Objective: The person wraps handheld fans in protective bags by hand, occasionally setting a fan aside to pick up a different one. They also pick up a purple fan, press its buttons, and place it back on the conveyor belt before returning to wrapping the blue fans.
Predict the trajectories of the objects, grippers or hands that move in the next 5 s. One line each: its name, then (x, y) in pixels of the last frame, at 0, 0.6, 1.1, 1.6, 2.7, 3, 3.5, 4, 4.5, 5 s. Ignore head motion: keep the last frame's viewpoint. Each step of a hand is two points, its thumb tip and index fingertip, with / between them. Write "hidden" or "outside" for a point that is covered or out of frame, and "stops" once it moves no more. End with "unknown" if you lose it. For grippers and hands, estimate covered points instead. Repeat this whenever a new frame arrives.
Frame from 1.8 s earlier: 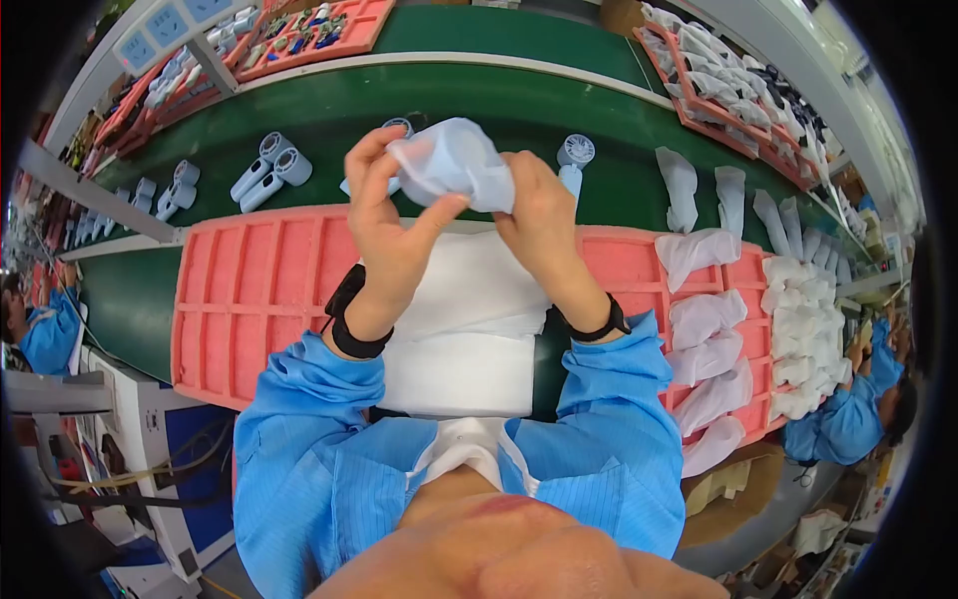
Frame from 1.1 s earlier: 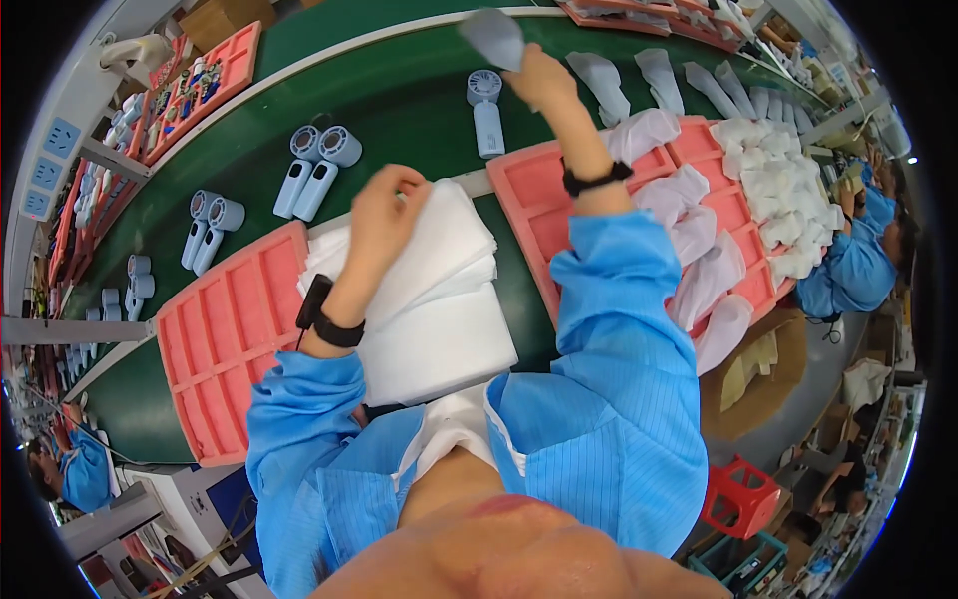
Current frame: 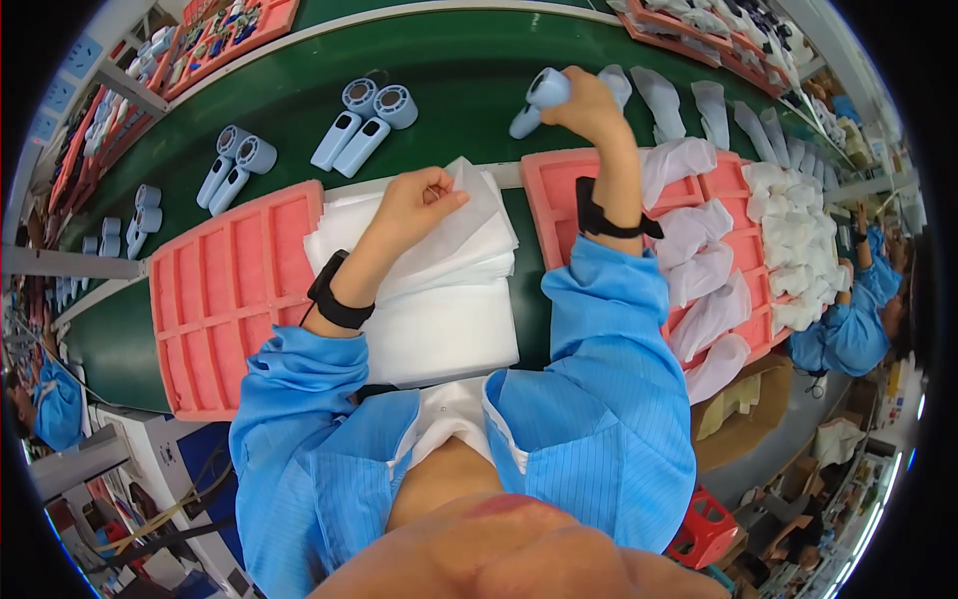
light blue handheld fan: (540, 100) (466, 139) (374, 145) (363, 134) (368, 101) (367, 144) (408, 98) (475, 106) (516, 107) (516, 107)
translucent white bag: (467, 207) (373, 178) (299, 137) (309, 122) (346, 95) (296, 183) (391, 109) (471, 107) (516, 107) (516, 107)
left hand: (464, 201)/(449, 203) (367, 149)/(372, 150) (294, 143)/(299, 134) (349, 152)/(345, 148) (307, 178)/(264, 135) (307, 252)/(267, 237) (299, 242)/(283, 233) (456, 253)/(430, 237) (467, 250)/(457, 246) (337, 182)/(367, 181)
right hand: (541, 115)/(556, 80) (476, 162)/(444, 106) (377, 171)/(350, 120) (379, 165)/(344, 96) (379, 160)/(367, 114) (362, 197)/(350, 153) (430, 165)/(444, 138) (483, 110)/(499, 83) unknown

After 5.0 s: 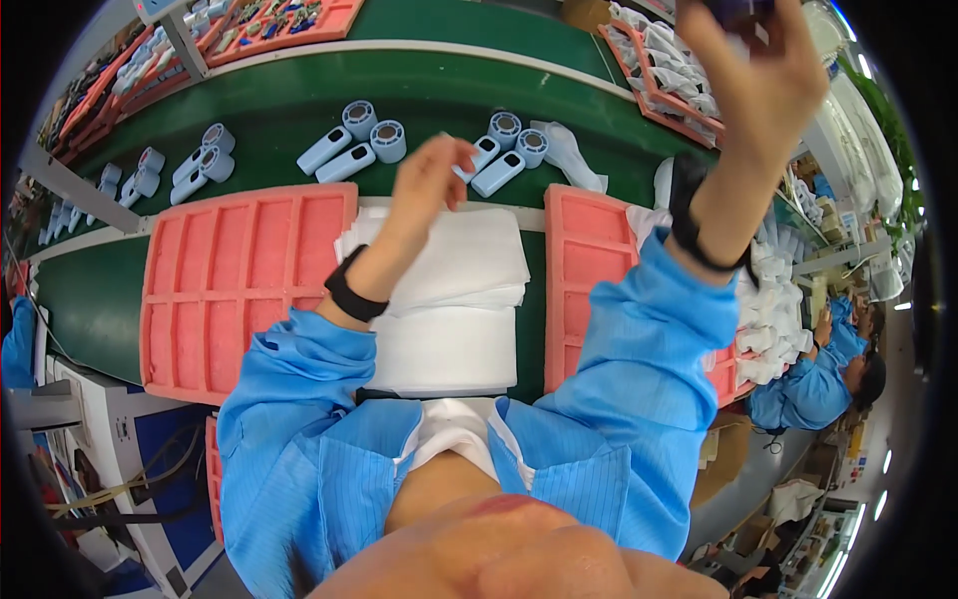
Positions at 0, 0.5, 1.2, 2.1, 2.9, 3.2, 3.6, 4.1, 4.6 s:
purple and dark gray handheld fan: (739, 15) (489, 110) (495, 104) (461, 118) (481, 121) (483, 120) (482, 119) (497, 142) (557, 114)
left hand: (459, 152)/(473, 161) (490, 193)/(493, 166) (515, 186)/(505, 180) (516, 209)/(496, 188) (518, 211)/(498, 200) (520, 209)/(499, 195) (519, 207)/(497, 188) (491, 190)/(486, 181) (506, 226)/(493, 215)
right hand: outside (550, 140)/(562, 87) (505, 155)/(466, 129) (504, 182)/(453, 147) (502, 179)/(457, 147) (504, 183)/(460, 146) (504, 183)/(460, 147) (533, 171)/(528, 104) (573, 127)/(591, 102)

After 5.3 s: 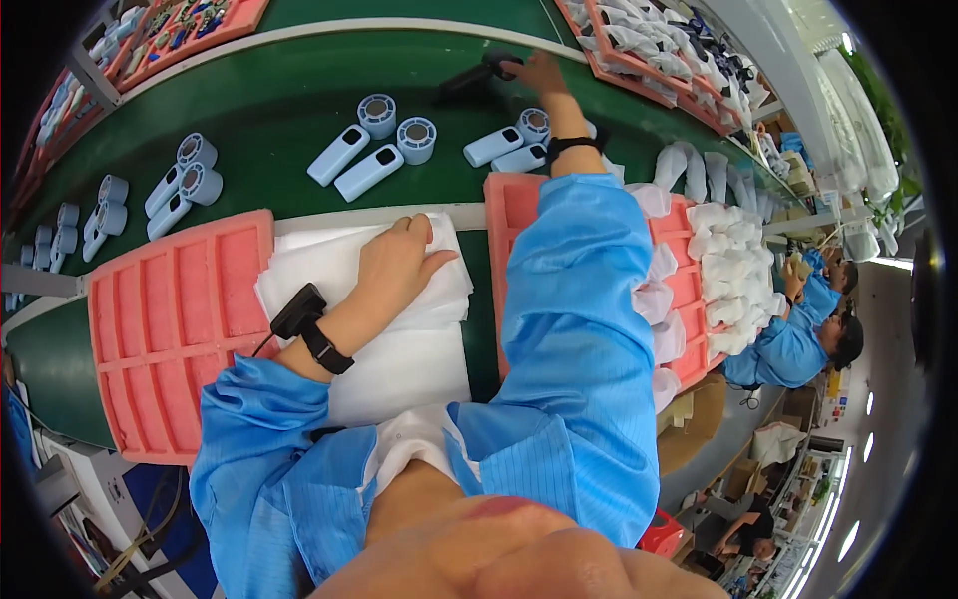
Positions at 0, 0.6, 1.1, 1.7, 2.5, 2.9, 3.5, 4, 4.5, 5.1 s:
purple and dark gray handheld fan: (482, 75) (510, 63) stops
light blue handheld fan: (506, 138) (481, 108) (304, 213) (287, 174) (326, 136) (500, 60) (517, 106) stops
translucent white bag: (427, 262) (396, 257) (296, 227) (307, 157) (326, 131) (494, 56) (517, 106) stops
light blue handheld fan: (524, 159) (524, 159) (524, 159) (524, 159) (524, 159) (524, 159) (580, 145) (479, 134) (277, 178) (233, 196)
translucent white bag: hidden hidden hidden hidden hidden hidden (421, 264) (356, 233) (291, 143) (266, 157)
left hand: (439, 248)/(420, 245) (411, 226)/(401, 225) (303, 181)/(310, 185) (350, 202)/(343, 156) (347, 178)/(319, 161) (395, 177)/(377, 165) (438, 247)/(422, 241) (360, 194)/(354, 200) (312, 173)/(308, 159) (314, 198)/(295, 133)
right hand: (509, 66)/(516, 55) (518, 107)/(510, 69) (403, 204)/(381, 120) (356, 169)/(356, 90) (373, 166)/(393, 129) (488, 99)/(509, 92) (602, 158)/(601, 143) (551, 157)/(535, 87) (340, 196)/(318, 112) (331, 211)/(325, 127)

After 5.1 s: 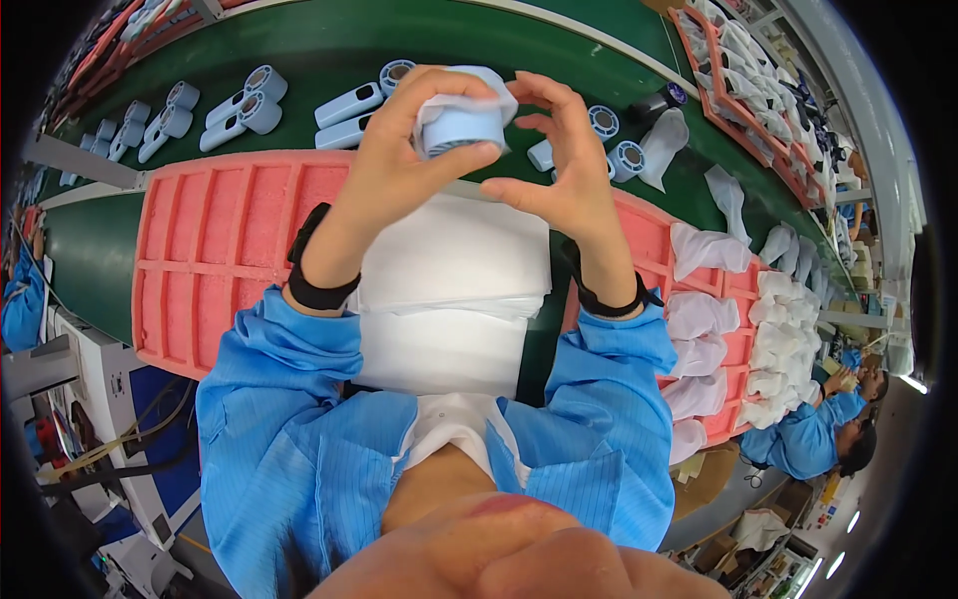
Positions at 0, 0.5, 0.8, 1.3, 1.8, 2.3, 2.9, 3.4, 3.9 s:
light blue handheld fan: (464, 120) (534, 106) (492, 139) (577, 117) stops
translucent white bag: (461, 102) (511, 100) (483, 139) (577, 117) stops
light blue handheld fan: (593, 126) (593, 126) (593, 126) (609, 152) (660, 124) (637, 181) (626, 183) (526, 162) (521, 149)
translucent white bag: hidden hidden hidden (522, 256) (522, 256) (505, 236) (512, 182) (491, 133) (500, 144)
left hand: (480, 157)/(485, 92) (498, 139)/(490, 119) (436, 84)/(421, 78) (549, 252)/(539, 234) (539, 249)/(532, 235) (535, 197)/(528, 196) (505, 151)/(500, 155) (503, 162)/(518, 136) (518, 180)/(531, 114)
right hand: (487, 175)/(504, 98) (509, 151)/(534, 114) (497, 174)/(510, 144) (609, 135)/(608, 114) (677, 139)/(687, 105) (657, 193)/(668, 142) (643, 198)/(676, 138) (511, 182)/(516, 110) (513, 190)/(551, 102)

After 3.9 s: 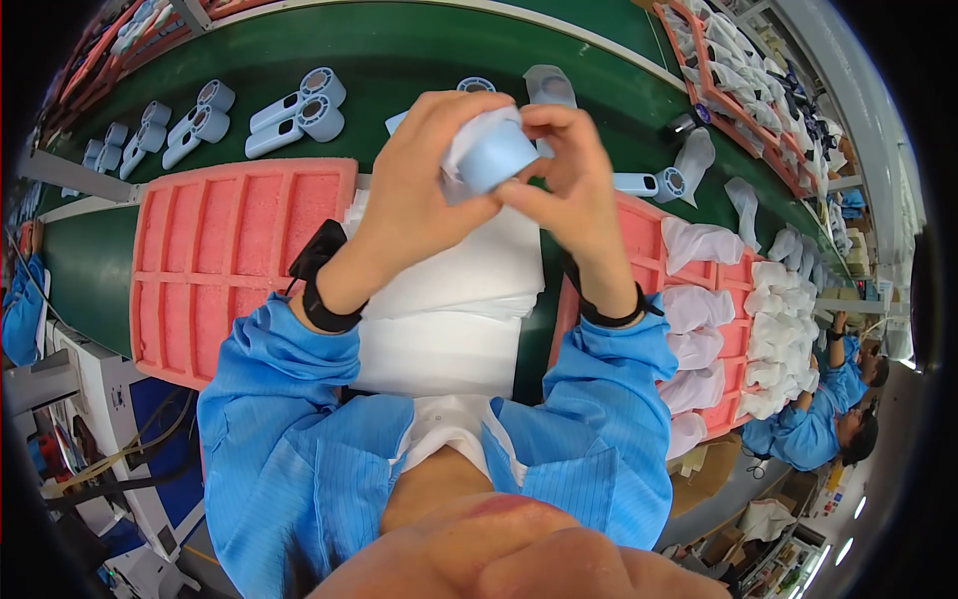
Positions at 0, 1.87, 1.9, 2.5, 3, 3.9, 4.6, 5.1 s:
light blue handheld fan: (491, 150) (665, 174) stops
translucent white bag: (472, 147) (665, 174) stops
light blue handheld fan: (648, 184) (671, 182) (674, 172) (572, 163) (620, 172) (501, 162) (580, 100) (453, 219)
translucent white bag: hidden (507, 256) (503, 251) (429, 228) (456, 201) (419, 111) (426, 172) (424, 171)
left hand: (493, 181)/(501, 115) (529, 236)/(520, 227) (525, 231)/(517, 223) (471, 148)/(466, 153) (460, 144)/(457, 156) (443, 132)/(434, 123) (398, 124)/(396, 120) (403, 140)/(401, 143)
right hand: (489, 191)/(524, 101) (689, 190)/(693, 167) (692, 178)/(696, 156) (591, 170)/(619, 117) (620, 190)/(689, 147) (516, 177)/(550, 134) (549, 120)/(622, 81) (479, 239)/(500, 197)

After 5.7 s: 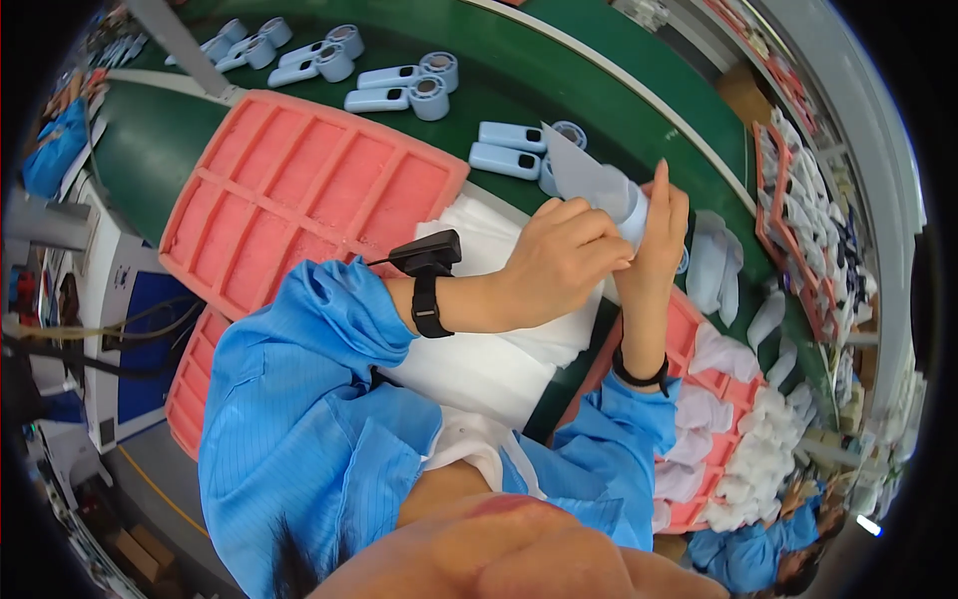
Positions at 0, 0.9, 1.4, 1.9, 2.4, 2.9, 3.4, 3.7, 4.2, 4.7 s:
light blue handheld fan: (614, 202) (737, 254) (874, 367) hidden (754, 229) (730, 235) stops
translucent white bag: (591, 180) (738, 252) (875, 360) hidden (753, 226) (730, 235) stops
light blue handheld fan: (673, 217) (673, 217) (673, 217) (673, 217) (673, 217) (709, 272) (789, 320) (740, 293) (684, 241) (688, 240)
translucent white bag: hidden hidden hidden hidden hidden (585, 310) (577, 299) (623, 259) (636, 197) (632, 214)
left hand: (608, 251)/(618, 246) (652, 232)/(659, 206) (645, 208)/(635, 195) (636, 249)/(634, 227) (623, 299)/(621, 283) (604, 303)/(605, 290) (615, 280)/(609, 271) (636, 227)/(633, 231) (635, 234)/(646, 223) (638, 249)/(666, 205)
right hand: (609, 217)/(653, 164) (633, 238)/(662, 208) (636, 246)/(661, 227) (628, 263)/(655, 238) (675, 190)/(687, 186) (695, 275)/(696, 254) (743, 268)/(755, 241) (685, 279)/(713, 236) (626, 235)/(663, 194) (630, 253)/(664, 199)

